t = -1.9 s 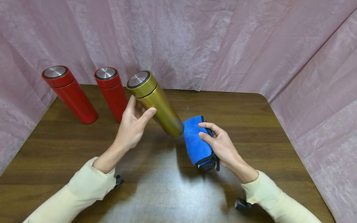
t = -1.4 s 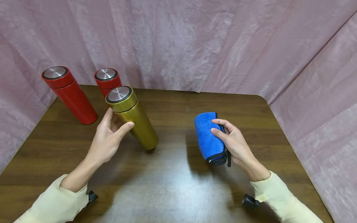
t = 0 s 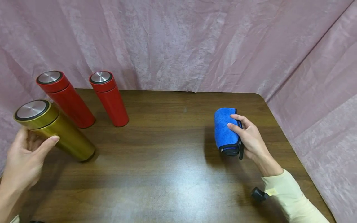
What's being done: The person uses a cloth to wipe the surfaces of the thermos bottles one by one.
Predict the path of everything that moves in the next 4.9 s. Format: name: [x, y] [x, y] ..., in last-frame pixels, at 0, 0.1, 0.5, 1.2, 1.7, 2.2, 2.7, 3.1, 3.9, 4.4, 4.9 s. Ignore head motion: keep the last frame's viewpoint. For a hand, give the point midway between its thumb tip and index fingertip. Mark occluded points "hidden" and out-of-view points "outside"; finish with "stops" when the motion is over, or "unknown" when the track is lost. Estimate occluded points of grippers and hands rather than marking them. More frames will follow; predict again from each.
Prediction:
gold thermos bottle: [60, 133] [57, 133] [55, 135] [52, 138] [53, 139] [52, 138] [47, 137] stops
red thermos bottle: [111, 100] [111, 100] [111, 100] [111, 100] [111, 100] [111, 100] [111, 100] [111, 100] [110, 101] [110, 99] [122, 101]
left hand: [53, 128] [50, 129] [46, 130] [45, 133] [46, 136] [46, 137] [10, 142] [72, 126] [107, 89] [107, 87] [120, 89]

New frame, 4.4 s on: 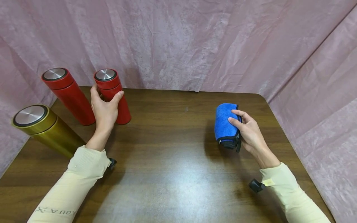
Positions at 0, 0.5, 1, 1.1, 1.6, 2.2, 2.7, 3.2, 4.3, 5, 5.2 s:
red thermos bottle: [114, 98] [126, 99] [150, 105] [155, 107] [178, 119] [183, 123] stops
folded blue cloth with black trim: [227, 126] [229, 125] [230, 123] [230, 123] [231, 120] [232, 122] [208, 108] [219, 108] [206, 108] [216, 103] [220, 106]
left hand: [111, 86] [123, 87] [148, 95] [154, 97] [178, 110] [184, 114] stops
right hand: [227, 114] [229, 113] [228, 112] [228, 111] [230, 108] [229, 106] [201, 94] [207, 96] [195, 96] [205, 92] [209, 95]

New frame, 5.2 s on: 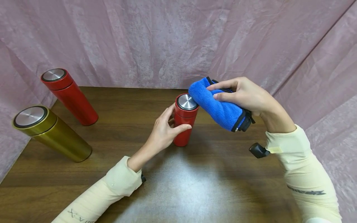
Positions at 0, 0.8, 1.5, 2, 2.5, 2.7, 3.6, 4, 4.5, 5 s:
folded blue cloth with black trim: [220, 105] [217, 117] [205, 105] [210, 99] [222, 111] [219, 116] [206, 103] [211, 96] [220, 85] [204, 98]
right hand: [209, 93] [204, 104] [193, 93] [199, 88] [210, 99] [207, 102] [196, 91] [202, 85] [219, 72] [202, 89]

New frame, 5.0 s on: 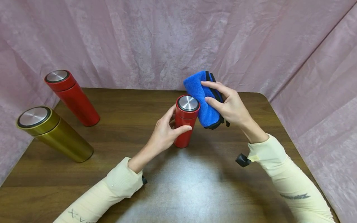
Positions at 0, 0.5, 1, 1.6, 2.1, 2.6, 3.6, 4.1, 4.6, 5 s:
red thermos bottle: [185, 123] [185, 123] [186, 123] [185, 123] [185, 123] [185, 123] [185, 123] [183, 119] [180, 116] [179, 116]
folded blue cloth with black trim: [205, 100] [203, 120] [200, 138] [202, 138] [210, 121] [211, 101] [199, 137] [200, 138] [207, 115] [201, 103]
left hand: [185, 115] [185, 115] [186, 115] [185, 115] [185, 115] [185, 115] [185, 115] [184, 110] [180, 105] [179, 104]
right hand: [202, 91] [195, 110] [192, 126] [194, 124] [202, 108] [208, 91] [193, 125] [194, 127] [205, 107] [201, 96]

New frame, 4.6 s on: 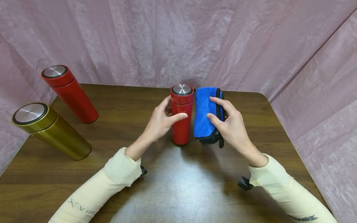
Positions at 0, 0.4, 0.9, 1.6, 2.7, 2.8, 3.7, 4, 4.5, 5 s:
folded blue cloth with black trim: [208, 115] [203, 103] [199, 113] [194, 142] [197, 110] [197, 109] [193, 136] [194, 142] [206, 146] [187, 133]
right hand: [206, 106] [203, 96] [198, 107] [194, 134] [196, 103] [196, 102] [194, 129] [194, 134] [198, 137] [185, 133]

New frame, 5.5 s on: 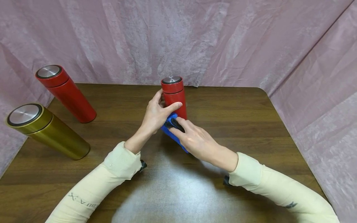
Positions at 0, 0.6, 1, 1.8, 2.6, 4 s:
red thermos bottle: [176, 107] [175, 108] [175, 107] [171, 106] [153, 95] [154, 97]
folded blue cloth with black trim: [175, 132] [170, 141] [180, 125] [174, 141] [208, 125] [189, 133]
left hand: [174, 95] [174, 94] [174, 94] [168, 94] [139, 86] [137, 87]
right hand: [173, 133] [174, 143] [181, 127] [177, 144] [210, 118] [191, 124]

